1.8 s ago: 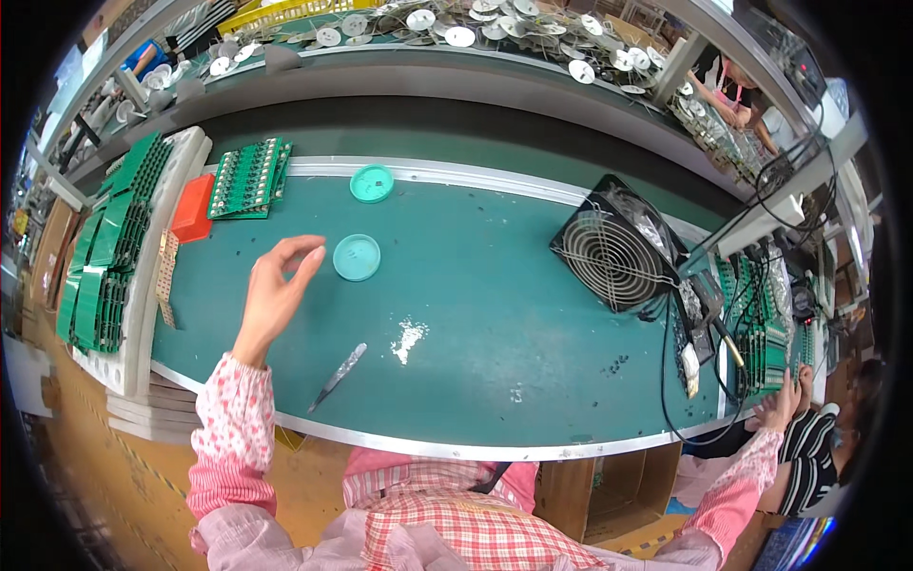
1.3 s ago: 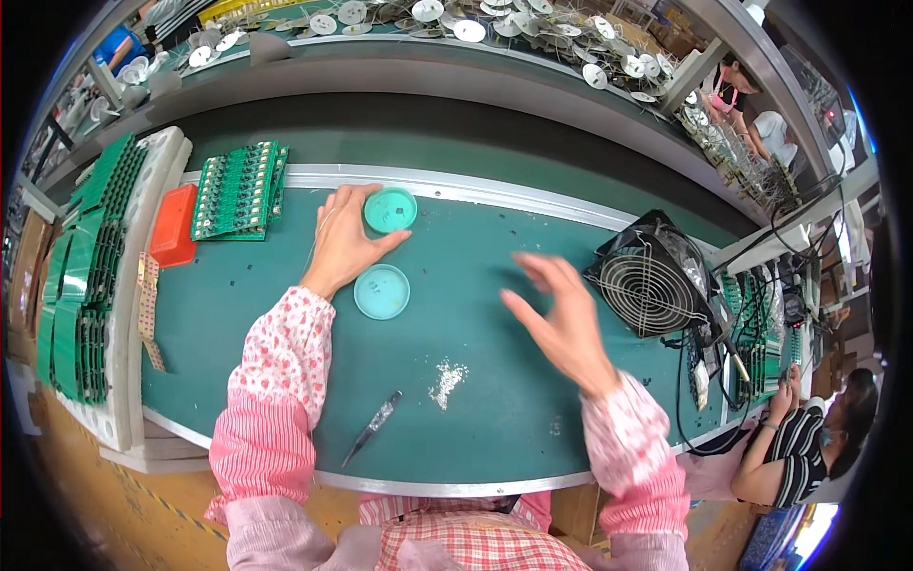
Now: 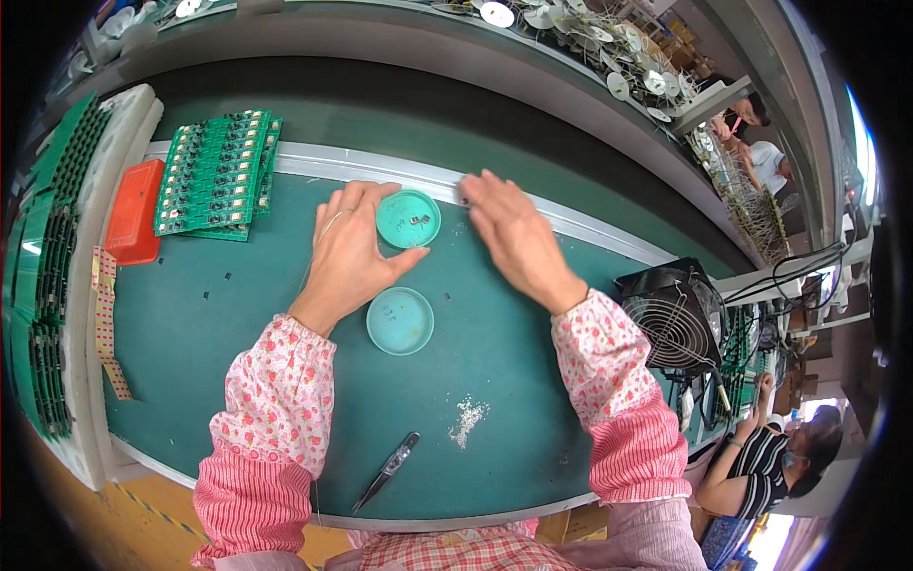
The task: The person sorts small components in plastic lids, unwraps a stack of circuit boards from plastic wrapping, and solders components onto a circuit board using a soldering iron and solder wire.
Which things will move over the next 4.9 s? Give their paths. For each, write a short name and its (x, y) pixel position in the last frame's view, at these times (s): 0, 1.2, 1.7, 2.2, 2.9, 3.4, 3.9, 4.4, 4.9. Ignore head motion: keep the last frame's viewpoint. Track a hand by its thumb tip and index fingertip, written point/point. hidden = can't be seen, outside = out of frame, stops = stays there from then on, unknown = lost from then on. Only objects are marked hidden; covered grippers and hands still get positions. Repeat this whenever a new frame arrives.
green plastic lid with small components: (408, 218) (381, 190) (351, 168) (416, 238) (428, 250) stops
left hand: (413, 252)/(394, 190) (395, 217)/(359, 164) (376, 187)/(324, 150) (411, 268)/(402, 203) (426, 290)/(418, 221) (423, 286)/(415, 222) (424, 282)/(417, 222) stops
right hand: (478, 216)/(472, 186) (457, 276)/(455, 232) (415, 275)/(383, 238) (493, 264)/(499, 216) (473, 245)/(479, 239) (491, 241)/(489, 227) (485, 244)/(491, 238) (476, 240)/(477, 227) (492, 246)/(500, 236)

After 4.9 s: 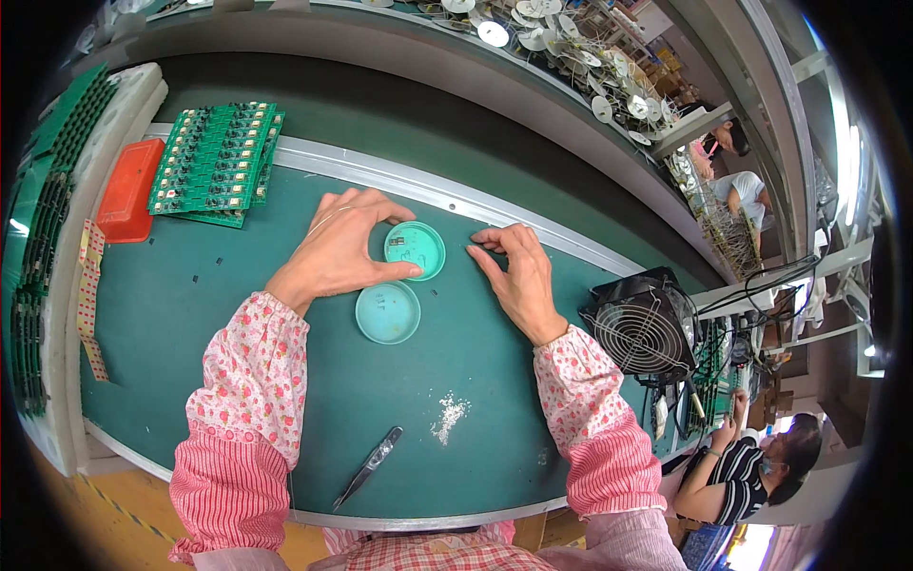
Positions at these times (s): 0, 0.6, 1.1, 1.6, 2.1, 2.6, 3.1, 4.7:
left hand: (408, 278)/(407, 223) (407, 278)/(406, 225) (406, 278)/(404, 226) (408, 279)/(403, 227) (406, 275)/(407, 222) (410, 273)/(406, 223) (406, 270)/(404, 224) (408, 256)/(404, 225)
right hand: (475, 254)/(483, 244) (444, 252)/(449, 243) (467, 254)/(474, 249) (469, 250)/(470, 237) (473, 253)/(480, 249) (483, 256)/(488, 249) (447, 248)/(453, 242) (471, 255)/(476, 248)

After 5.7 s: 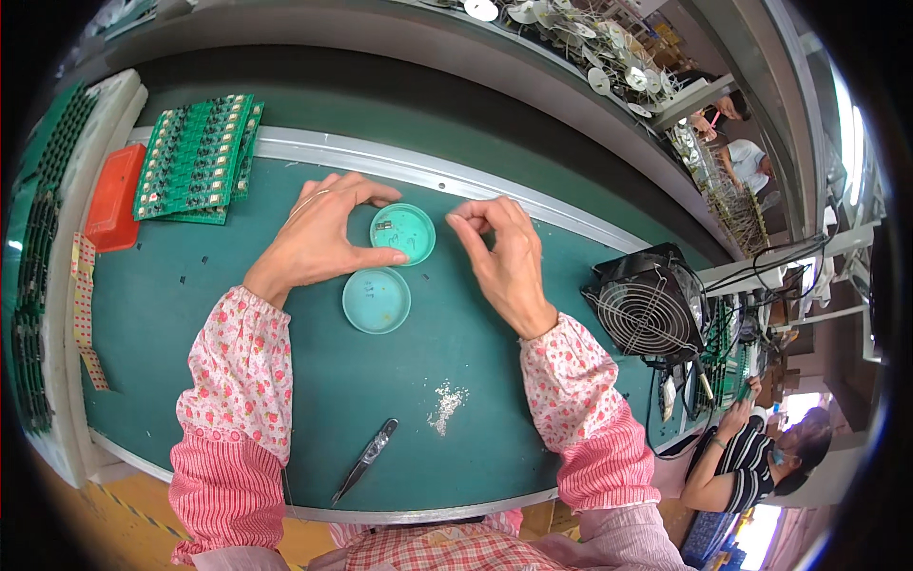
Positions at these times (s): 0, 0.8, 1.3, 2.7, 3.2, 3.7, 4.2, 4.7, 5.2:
green plastic lid with small components: (402, 234) (432, 198) (424, 199) stops
pale teal plastic lid: (377, 300) (377, 300) (365, 245) stops
thin solder wire: hidden (277, 473) (277, 473) hidden hidden (296, 478) (329, 455) (334, 401) (377, 344)
left hand: (393, 261)/(389, 205) (356, 308)/(340, 248) (365, 284)/(342, 218) unknown
right hand: (448, 228)/(455, 223) (412, 228)/(441, 167) (495, 297)/(509, 254) unknown

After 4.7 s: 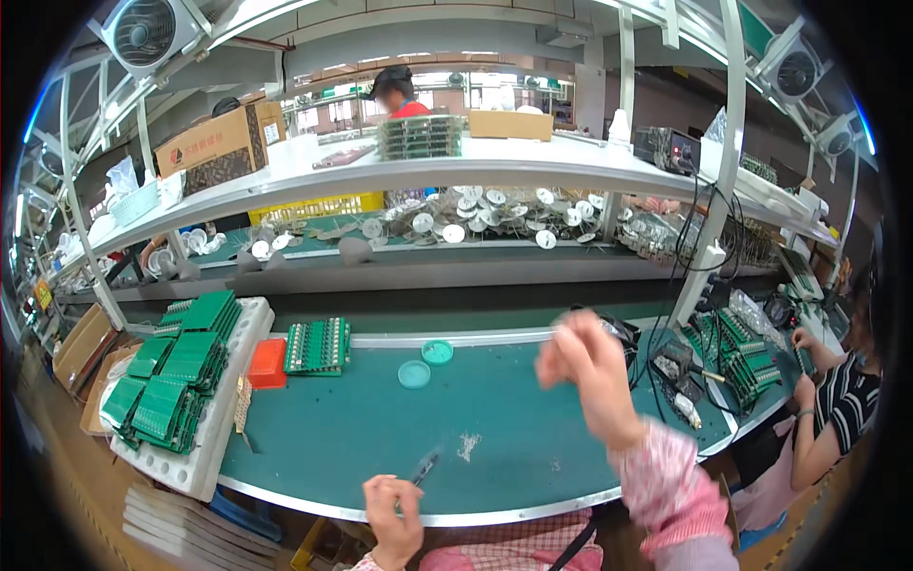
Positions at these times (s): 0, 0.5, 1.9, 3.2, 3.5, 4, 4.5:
stack of green circuit boards: (419, 137) (427, 134) (611, 344) (557, 443) (557, 443) (559, 452) (559, 456)
clear plastic wrap: (419, 137) (430, 133) (609, 338) (548, 446) (548, 446) (554, 458) (555, 461)
thin solder wire: (414, 468) (447, 449) (363, 444) (595, 484) (571, 428) (541, 396) (534, 392)
cutter with white taped handle: (686, 410) hidden hidden (692, 403) (672, 438) (643, 445) (624, 451)
left hand: (416, 488)/(421, 496) (440, 481)/(432, 472) (370, 479)/(394, 497) (595, 497)/(603, 476) (589, 472)/(599, 459) (581, 438)/(585, 428) (576, 440)/(583, 420)
right hand: (559, 331)/(554, 332) (443, 147)/(459, 105) (680, 403)/(686, 363) (693, 416)/(696, 408) (678, 437)/(667, 434) (641, 447)/(653, 435) (618, 462)/(635, 448)

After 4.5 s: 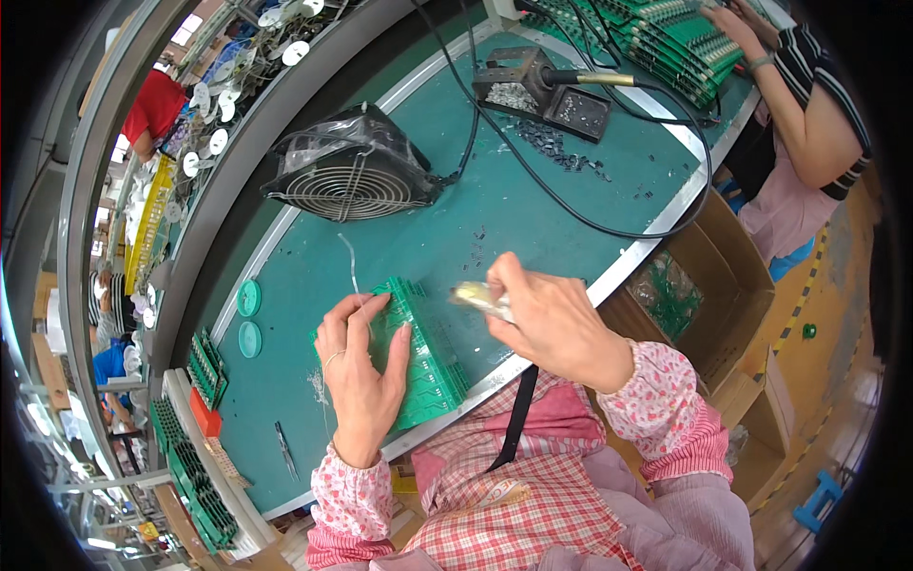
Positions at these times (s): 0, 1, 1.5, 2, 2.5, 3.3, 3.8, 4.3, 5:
stack of green circuit boards: (399, 354) (398, 353) (397, 353) (382, 362) (416, 340) (373, 355) (235, 318) (274, 278) (277, 279)
clear plastic wrap: (411, 351) (409, 354) (378, 366) (252, 455) (227, 477) (223, 492) (190, 542) (198, 504) (150, 496)
thin solder wire: (351, 263) (334, 279) (338, 307) (329, 300) (315, 379) hidden hidden (354, 332) (344, 311)
cutter with white taped handle: (485, 300) (584, 208) (624, 148) stops
left hand: (397, 333)/(383, 303) (382, 345)/(363, 311) (413, 387)/(366, 341) (390, 376)/(361, 338) (337, 414)/(366, 383) (306, 424)/(333, 397) (382, 450)/(377, 445) (401, 378)/(378, 356) (379, 364)/(359, 342)
right hand: (488, 318)/(503, 284) (573, 226)/(583, 202) (423, 302)/(447, 308) (309, 401)/(335, 390) (442, 313)/(478, 302) (391, 345)/(394, 323) (289, 270)/(273, 284) (284, 245)/(294, 240) (284, 250)/(298, 252)

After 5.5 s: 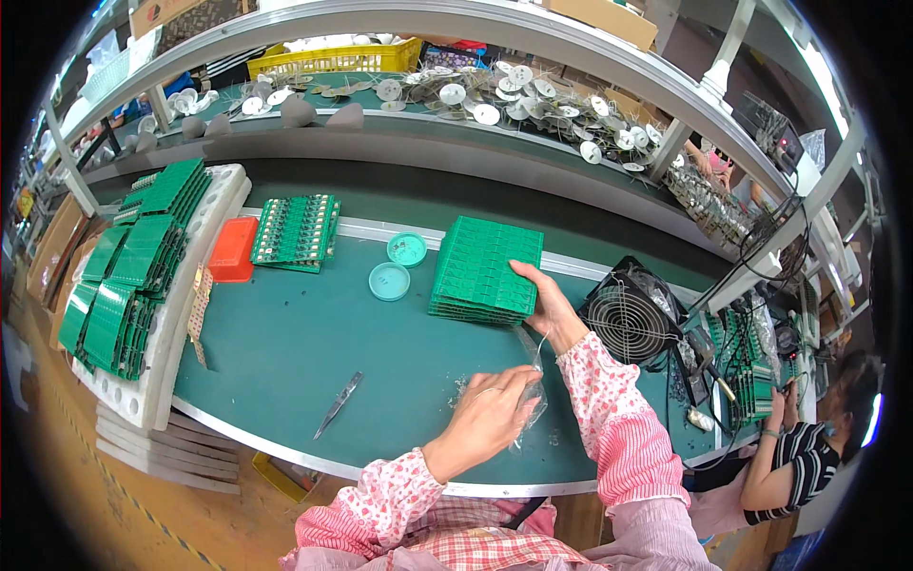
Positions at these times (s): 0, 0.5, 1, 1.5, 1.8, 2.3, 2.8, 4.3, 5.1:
clear plastic wrap: (529, 395) (580, 393) (634, 402) (661, 507) outside outside outside hidden hidden
thin solder wire: (541, 348) (511, 277) (534, 271) hidden hidden hidden hidden (302, 385) hidden
soldering iron: (720, 384) (720, 384) (720, 384) (720, 384) (720, 384) (720, 384) (720, 384) (720, 384) (731, 418)
left hand: (528, 404)/(533, 374) (499, 329)/(510, 270) (527, 374)/(534, 304) (583, 505)/(598, 493) (580, 551)/(562, 557) unknown
right hand: (512, 262)/(497, 266) (517, 259)/(526, 298) (611, 371)/(621, 370) (612, 502)/(609, 485) (560, 557)/(560, 555) outside (623, 509)/(621, 501) (732, 367)/(720, 361) (729, 395)/(722, 388)

